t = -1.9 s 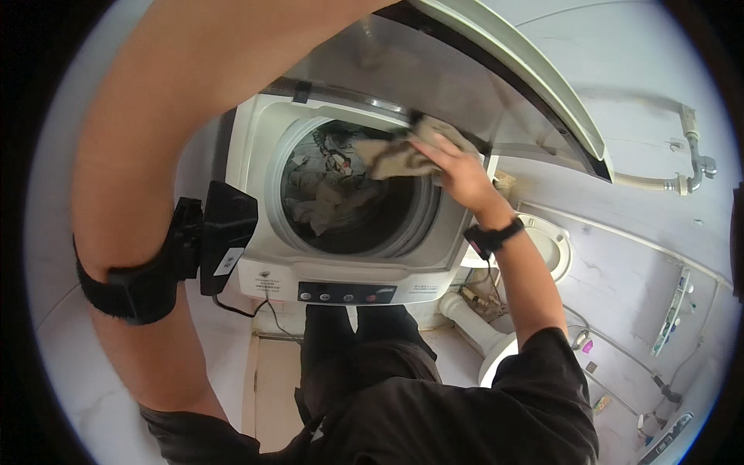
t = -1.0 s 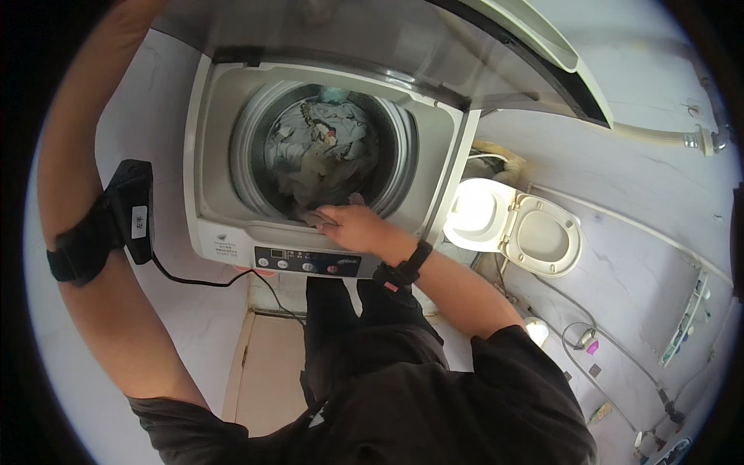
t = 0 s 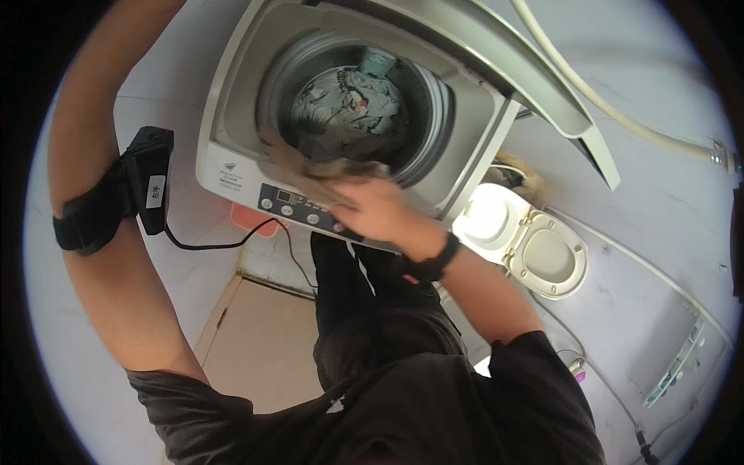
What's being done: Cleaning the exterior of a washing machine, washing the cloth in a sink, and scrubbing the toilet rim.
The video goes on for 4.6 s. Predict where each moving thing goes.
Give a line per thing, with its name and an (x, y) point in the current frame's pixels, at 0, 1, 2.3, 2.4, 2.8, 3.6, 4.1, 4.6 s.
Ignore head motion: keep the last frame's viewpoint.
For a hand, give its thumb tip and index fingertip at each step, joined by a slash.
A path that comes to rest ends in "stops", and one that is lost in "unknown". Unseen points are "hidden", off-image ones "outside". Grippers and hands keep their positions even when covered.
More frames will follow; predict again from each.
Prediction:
beige cleaning cloth: (320, 174) (299, 164) (234, 104) (237, 117) (230, 62) (365, 66) (402, 163) (430, 128)
washing machine lid with dark window: (465, 46) (468, 22) (401, 36) (409, 22) (420, 6) (429, 7) outside (435, 9)
right hand: (339, 205)/(336, 181) (283, 195)/(295, 187) (221, 142)/(214, 107) (222, 151)/(208, 122) (221, 114)/(212, 97) (368, 90)/(363, 74) (413, 222)/(415, 207) (434, 158)/(433, 143)

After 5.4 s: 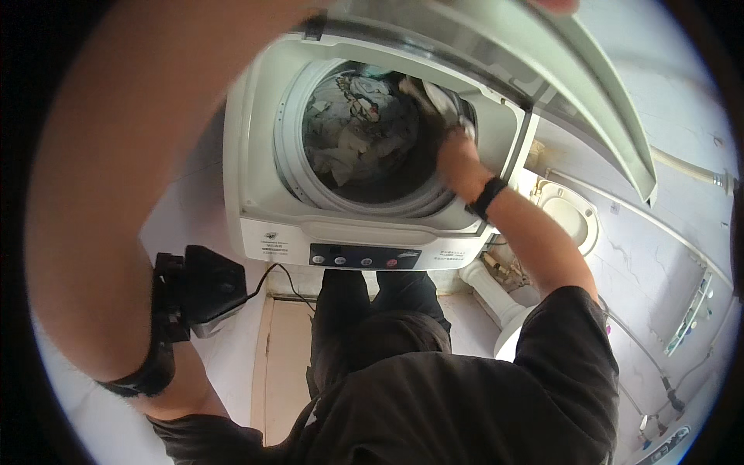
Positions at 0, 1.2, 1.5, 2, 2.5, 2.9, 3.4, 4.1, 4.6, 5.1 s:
beige cleaning cloth: (442, 110) (348, 209) (422, 228) (434, 263) (444, 346) (470, 171) (316, 118) (261, 71) (412, 43) (275, 55)
washing machine lid with dark window: (488, 52) (452, 78) (430, 120) (371, 133) (374, 125) stops
left hand: (359, 3)/outside outside (228, 143)/(224, 84) (289, 236)/(299, 222) (300, 227)/(300, 219) (249, 202)/(221, 180) (227, 213)/(204, 193) (226, 219)/(206, 198) (234, 215)/(210, 194) (235, 213)/(210, 193)
right hand: (436, 161)/(440, 154) (367, 251)/(353, 228) (437, 255)/(427, 239) (441, 285)/(441, 274) (500, 342)/(485, 317) (442, 198)/(460, 168) (309, 168)/(291, 142) (269, 127)/(248, 96) (394, 72)/(400, 50) (293, 126)/(263, 107)

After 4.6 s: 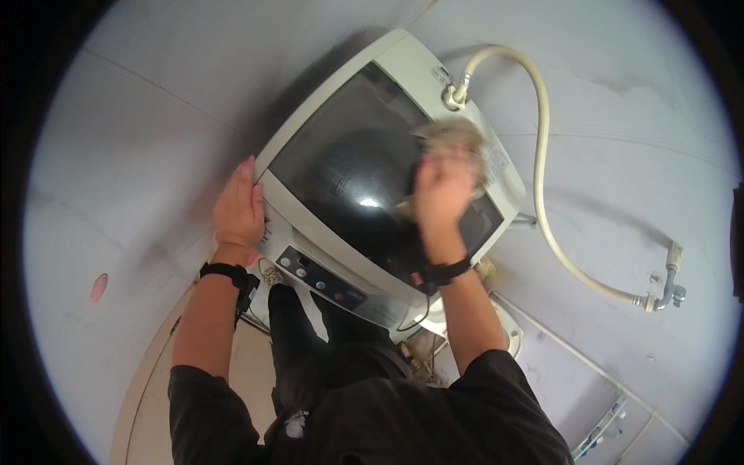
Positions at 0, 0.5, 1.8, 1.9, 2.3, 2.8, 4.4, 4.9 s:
beige cleaning cloth: (449, 145) (371, 99) (330, 158) (328, 145) (382, 218) (355, 91) (307, 121) (395, 212)
left hand: (256, 182)/(252, 153) (259, 181)/(253, 151) (269, 177)/(263, 148) (265, 178)/(260, 150) (268, 178)/(262, 151) (265, 176)/(258, 149) (260, 211)/(275, 210) (241, 164)/(244, 185)
right hand: (427, 158)/(439, 146) (346, 151)/(340, 125) (309, 190)/(315, 165) (332, 176)/(339, 150) (337, 230)/(343, 208) (317, 139)/(320, 116) (315, 110)/(322, 92) (389, 222)/(401, 209)

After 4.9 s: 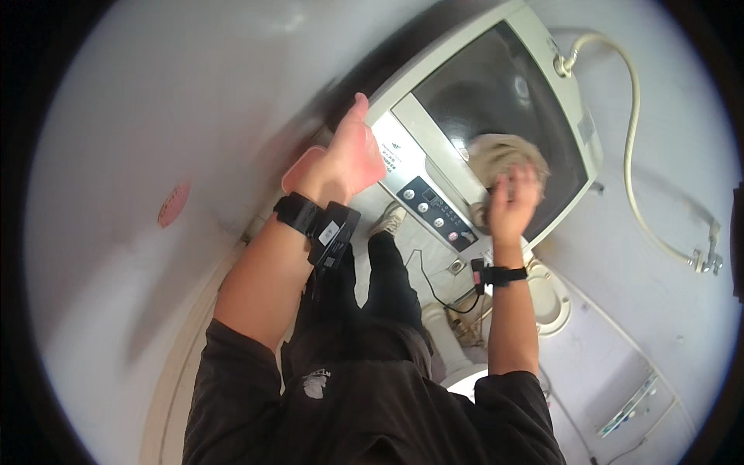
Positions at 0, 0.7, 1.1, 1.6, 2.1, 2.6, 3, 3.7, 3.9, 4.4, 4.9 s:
beige cleaning cloth: (506, 165) (548, 117) (502, 196) (590, 176) (531, 148) (474, 122) (578, 151) (577, 139) (480, 91) (584, 155) (470, 153)
left hand: (363, 91)/(387, 109) (374, 98)/(407, 110) (362, 98)/(381, 115) (348, 91)/(360, 93) (342, 107)/(330, 139) (335, 111)/(323, 145) (333, 114)/(320, 150) (329, 118)/(320, 154) (332, 116)/(318, 151) (330, 118)/(317, 155) (322, 120)/(311, 156)
right hand: (499, 174)/(511, 163) (541, 134)/(554, 127) (457, 205)/(479, 182) (574, 166)/(586, 160) (524, 166)/(536, 151) (462, 174)/(475, 148) (566, 151)/(568, 149) (568, 146)/(581, 124) (433, 118)/(457, 81) (572, 156)/(585, 144) (455, 201)/(461, 164)

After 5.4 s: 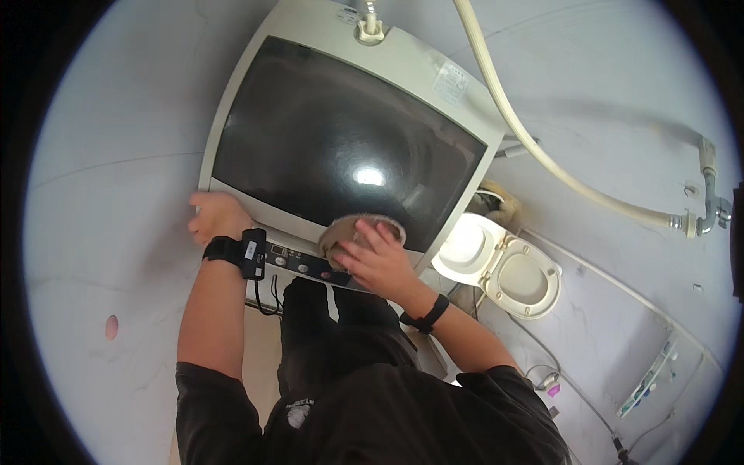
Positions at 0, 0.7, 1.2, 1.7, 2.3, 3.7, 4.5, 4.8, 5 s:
beige cleaning cloth: (358, 236) (343, 200) (287, 153) (330, 61) (431, 219) (366, 156) (492, 237) (476, 197) (490, 156)
washing machine lid with dark window: (343, 145) (343, 145) (343, 145) (343, 145) (343, 145) (343, 145) (409, 151) (467, 94) (445, 74)
left hand: (208, 194)/(205, 213) (194, 201)/(197, 221) (214, 183)/(213, 209) (224, 174)/(220, 189) (229, 163)/(229, 180) (201, 197)/(187, 212) (422, 212)/(377, 146) (555, 18)/(519, 9) outside
right hand: (362, 261)/(349, 246) (337, 233)/(322, 203) (282, 191)/(268, 157) (300, 62)/(315, 35) (415, 224)/(430, 213) (360, 200)/(354, 186) (523, 221)/(508, 202) (518, 181)/(498, 158) (503, 146)/(516, 140)

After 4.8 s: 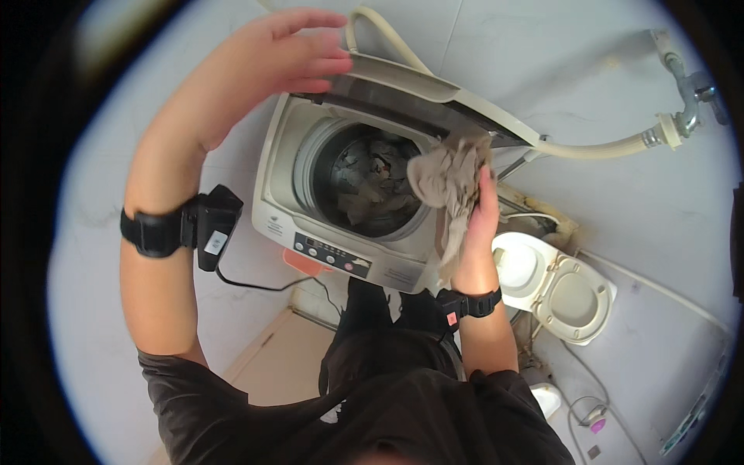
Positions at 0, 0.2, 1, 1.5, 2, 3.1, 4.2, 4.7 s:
beige cleaning cloth: (451, 186) (458, 147) (476, 122) (398, 121) (316, 58) (447, 306) (407, 219) (314, 180)
washing machine lid with dark window: (407, 99) (398, 90) (385, 65) (399, 71) (409, 71) (357, 171) (367, 171) (367, 171)
left hand: (326, 35)/(351, 31) (286, 44)/(303, 22) (284, 47)/(286, 18) (294, 54)/(300, 27) (263, 69)/(272, 48) (277, 224)/(281, 212) (310, 230)/(303, 224) (307, 235)/(311, 223)
right hand: (486, 164)/(470, 149) (458, 134)/(487, 130) (449, 128)/(454, 114) (417, 141)/(402, 130) (321, 79)/(308, 69) (455, 300)/(444, 281) (406, 232)/(412, 223) (309, 199)/(308, 176)

